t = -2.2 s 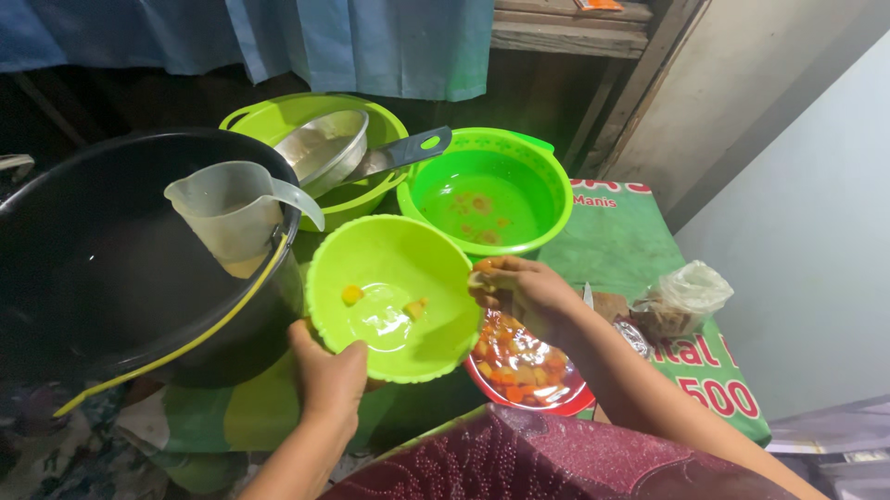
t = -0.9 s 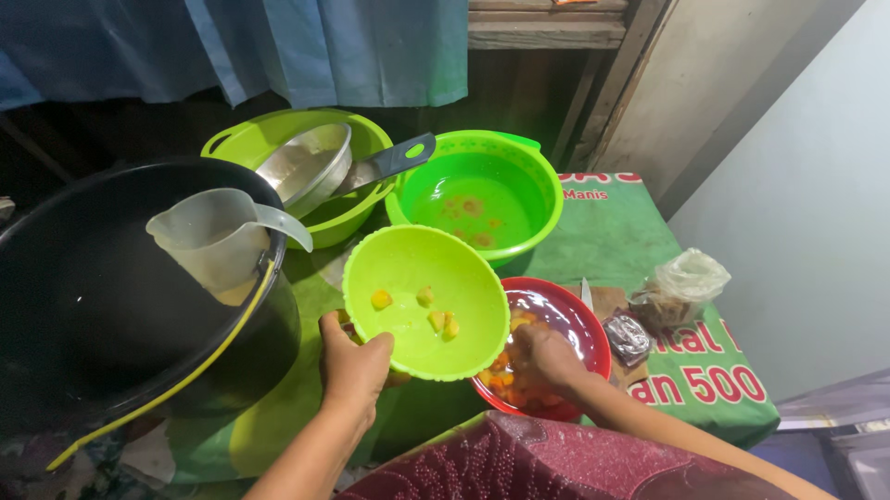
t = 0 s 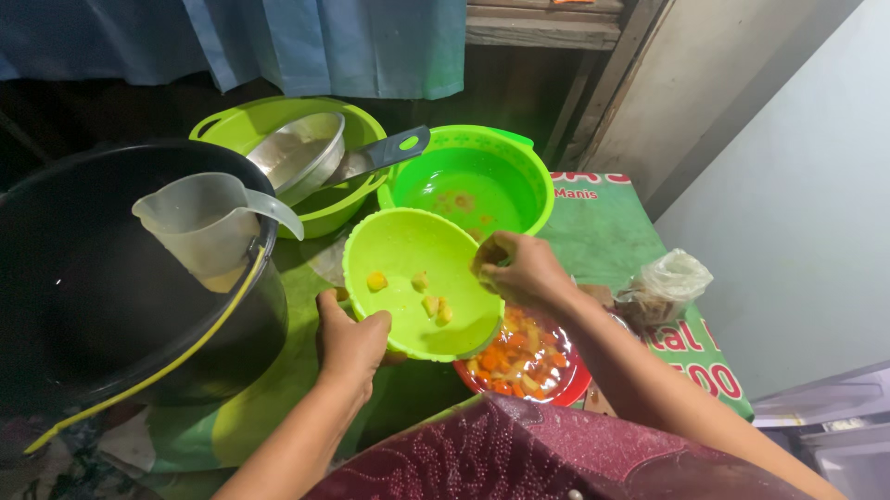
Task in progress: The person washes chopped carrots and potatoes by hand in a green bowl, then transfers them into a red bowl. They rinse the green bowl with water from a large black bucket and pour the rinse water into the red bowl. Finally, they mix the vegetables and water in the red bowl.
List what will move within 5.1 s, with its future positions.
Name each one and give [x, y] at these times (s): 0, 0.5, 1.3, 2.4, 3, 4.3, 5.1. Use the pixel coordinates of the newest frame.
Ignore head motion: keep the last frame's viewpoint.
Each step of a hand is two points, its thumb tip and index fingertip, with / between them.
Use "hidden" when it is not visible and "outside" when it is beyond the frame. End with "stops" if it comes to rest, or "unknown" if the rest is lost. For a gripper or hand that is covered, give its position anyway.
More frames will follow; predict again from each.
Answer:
lime green scalloped bowl: [423, 285] [423, 289] [438, 293] [439, 297] [440, 296] [441, 292] [433, 294]
handful of potato pieces: hidden hidden hidden [542, 309] [533, 265] [432, 308] hidden
left hand: [384, 317]/[350, 289] [386, 319]/[350, 291] [397, 327]/[369, 303] [401, 332]/[380, 305] [400, 332]/[387, 302] [400, 328]/[383, 304] [395, 333]/[377, 307]
right hand: [483, 271]/[478, 265] [532, 271]/[526, 268] [515, 345]/[516, 312] [544, 312]/[533, 296] [542, 263]/[525, 242] [522, 289]/[512, 268] [470, 366]/[450, 345]

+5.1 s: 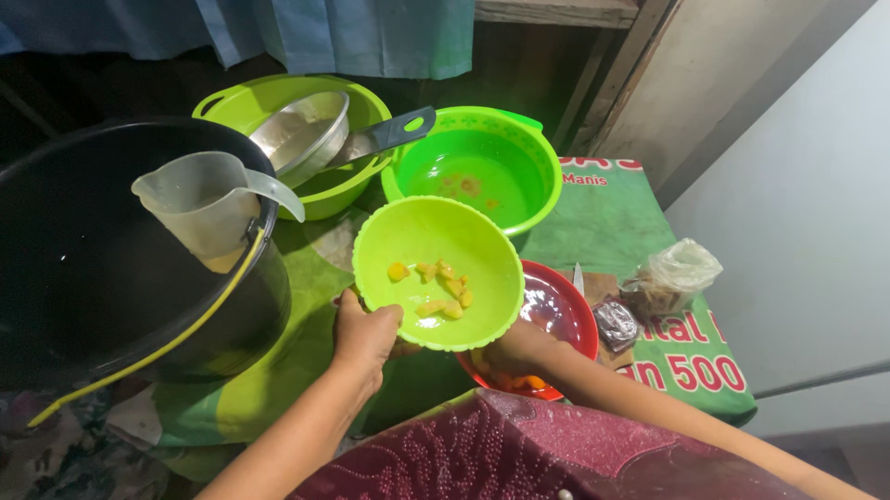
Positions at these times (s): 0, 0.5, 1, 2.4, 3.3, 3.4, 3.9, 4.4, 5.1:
lime green scalloped bowl: [438, 274] [431, 273] [429, 271] [374, 312] [367, 318] stops
left hand: [399, 311]/[382, 285] [392, 310]/[373, 285] [389, 308]/[372, 284] [368, 363]/[316, 326] [489, 374]/[489, 360] [490, 365]/[495, 353] [507, 324]/[508, 320] [499, 317]/[498, 301] [502, 359]/[495, 312]
right hand: [473, 345]/[454, 325] [527, 310]/[515, 301] [554, 287]/[543, 283] [479, 343]/[477, 334] [523, 351]/[533, 342] [522, 349]/[522, 334] [538, 336]/[528, 328] [551, 323]/[543, 314] [505, 341]/[501, 305]

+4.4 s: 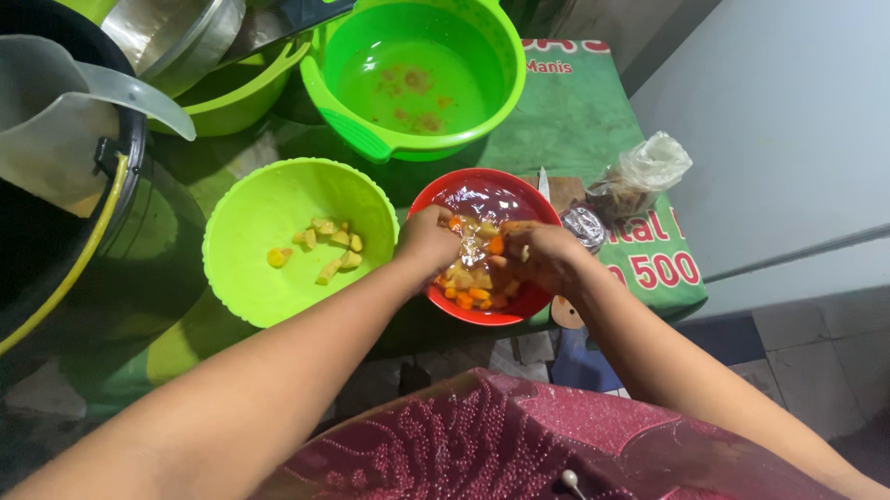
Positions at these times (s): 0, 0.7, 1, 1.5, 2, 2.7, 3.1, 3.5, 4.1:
handful of potato pieces: hidden hidden hidden [479, 249] [423, 225] [353, 256] [339, 267] stops
left hand: [454, 234]/[453, 217] [457, 279]/[449, 229] [455, 275]/[459, 243] [464, 247]/[466, 228] [408, 219]/[409, 205] [334, 245]/[335, 233] [433, 237]/[439, 226] [454, 269]/[454, 257] [447, 274]/[453, 263]
right hand: [510, 238]/[501, 228] [461, 260]/[456, 222] [461, 268]/[458, 224] [496, 243]/[477, 228] [435, 219]/[421, 209] [381, 244]/[368, 230] [502, 235]/[498, 227] [466, 287]/[467, 271] [502, 254]/[495, 244]

